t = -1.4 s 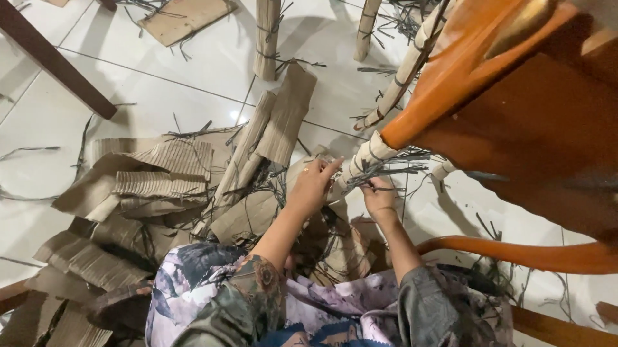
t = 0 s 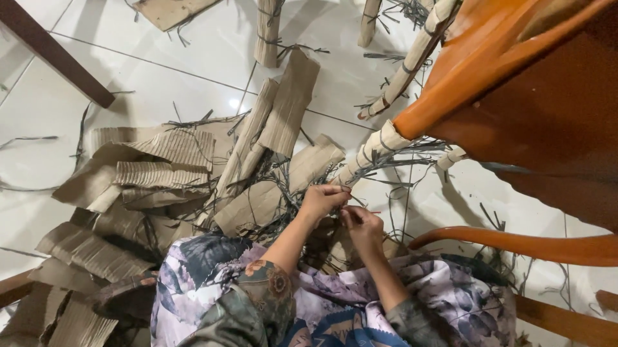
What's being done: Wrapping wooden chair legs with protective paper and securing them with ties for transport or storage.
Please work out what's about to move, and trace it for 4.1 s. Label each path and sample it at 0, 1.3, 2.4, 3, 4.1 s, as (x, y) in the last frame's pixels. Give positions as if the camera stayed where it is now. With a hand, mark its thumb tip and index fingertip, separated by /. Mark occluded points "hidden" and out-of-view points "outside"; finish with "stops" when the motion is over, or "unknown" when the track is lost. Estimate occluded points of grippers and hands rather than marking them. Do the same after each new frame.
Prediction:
dark plastic string tie: (345, 201) (345, 195) (341, 206) (338, 199) (346, 187)
left hand: (349, 196)/(348, 189) (345, 200)/(343, 193) (337, 205)/(341, 207) (323, 188)/(327, 186) (343, 188)/(340, 187)
right hand: (341, 212)/(342, 211) (346, 193)/(348, 192) (356, 200)/(347, 208) (354, 197)/(351, 205) (352, 195)/(356, 185)

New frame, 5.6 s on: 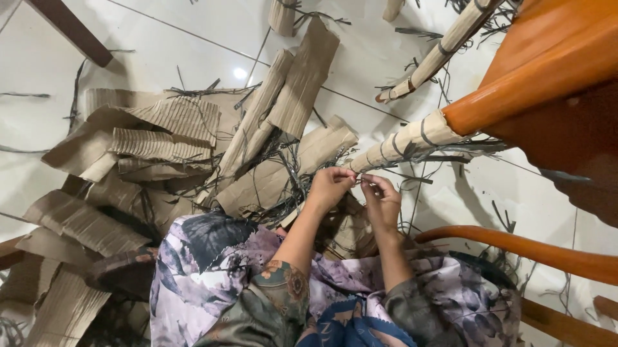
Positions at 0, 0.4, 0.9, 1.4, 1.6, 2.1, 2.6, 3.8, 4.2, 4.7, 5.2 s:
dark plastic string tie: (358, 177) (358, 179) (356, 179) (354, 177) (354, 176) (353, 175) (353, 170) (340, 183) (296, 196) (318, 199) (355, 206)
left hand: (355, 179)/(355, 173) (355, 184)/(355, 177) (352, 185)/(353, 177) (352, 182)/(353, 172) (352, 181)/(353, 173) (352, 181)/(352, 172) (352, 179)/(354, 170) (331, 175)/(327, 155) (276, 179)/(281, 167) (319, 191)/(314, 191) (356, 202)/(347, 198)
right hand: (362, 183)/(364, 175) (358, 188)/(361, 176) (361, 184)/(365, 179) (356, 181)/(359, 175) (356, 179)/(364, 173) (354, 180)/(376, 168) (355, 178)/(386, 166) (372, 190)/(383, 180) (304, 212)/(315, 206) (316, 217)/(317, 213) (356, 225)/(356, 212)

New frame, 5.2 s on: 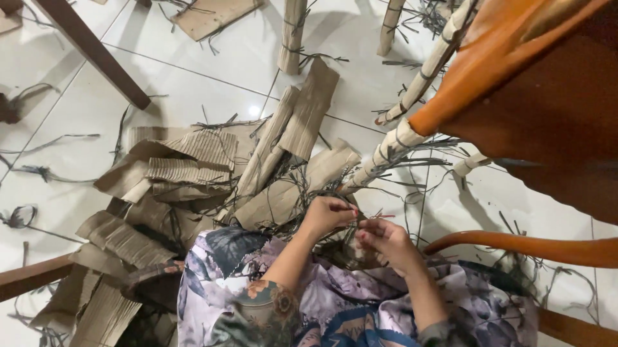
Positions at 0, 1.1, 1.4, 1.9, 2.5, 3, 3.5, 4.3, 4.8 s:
dark plastic string tie: (358, 218) (335, 221) hidden hidden hidden hidden hidden hidden hidden
dark plastic string tie: (355, 182) (355, 182) (355, 182) (355, 182) (351, 179) (347, 181) (340, 192) (344, 198) (348, 195)
left hand: (358, 214)/(351, 211) (344, 265)/(335, 243) (345, 249)/(341, 234) (335, 167)/(338, 147) (342, 173)/(345, 155) (329, 178)/(330, 177) (322, 207)/(322, 208) (348, 228)/(348, 228) (378, 275)/(380, 256)
right hand: (360, 236)/(360, 224) (425, 213)/(425, 209) (408, 189)/(406, 190) (408, 174)/(409, 167) (372, 187)/(375, 200) (364, 190)/(365, 194) (354, 206)/(352, 203) (361, 214)/(357, 214) (365, 205)/(368, 218)

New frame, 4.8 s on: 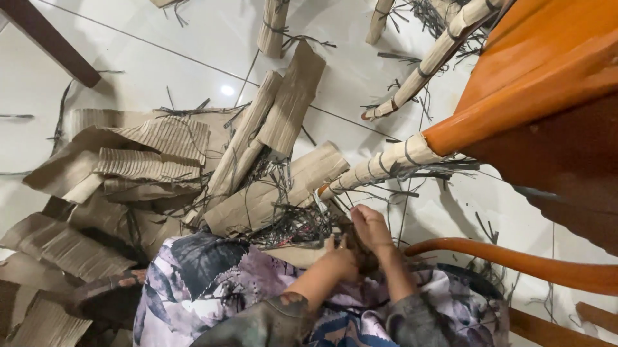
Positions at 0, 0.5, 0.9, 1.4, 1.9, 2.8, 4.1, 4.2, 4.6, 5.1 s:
left hand: (362, 280)/(363, 258) (341, 207)/(337, 205) (342, 204)/(339, 202) (339, 210)/(336, 207) (336, 215)/(337, 215) (323, 200)/(329, 208) (338, 201)/(337, 195) (340, 200)/(337, 195) (340, 197)/(337, 195) (335, 206)/(335, 198)
right hand: (352, 208)/(354, 220) (341, 223)/(340, 225) (352, 225)/(350, 222) (342, 209)/(340, 211) (335, 203)/(336, 207) (336, 214)/(339, 213) (351, 217)/(348, 220) (344, 220)/(342, 223) (347, 213)/(352, 208) (338, 200)/(340, 202)

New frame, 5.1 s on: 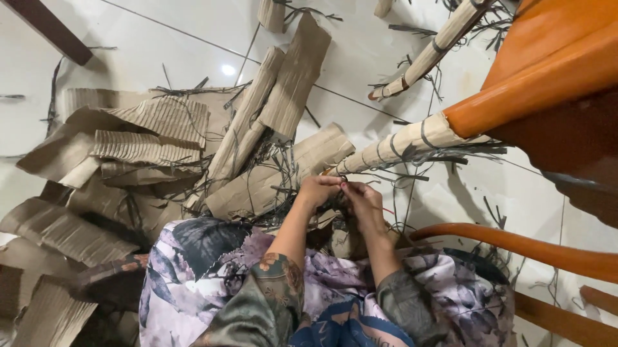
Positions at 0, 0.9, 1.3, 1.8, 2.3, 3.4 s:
left hand: (339, 188)/(339, 179) (336, 184)/(338, 184) (337, 185)/(340, 179) (324, 174)/(327, 173) (321, 168)/(320, 158) (262, 186)/(246, 164)
right hand: (341, 182)/(344, 184) (343, 181)/(352, 174) (346, 182)/(355, 172) (353, 184)/(361, 181) (376, 205)/(382, 195) (379, 263)/(373, 250)

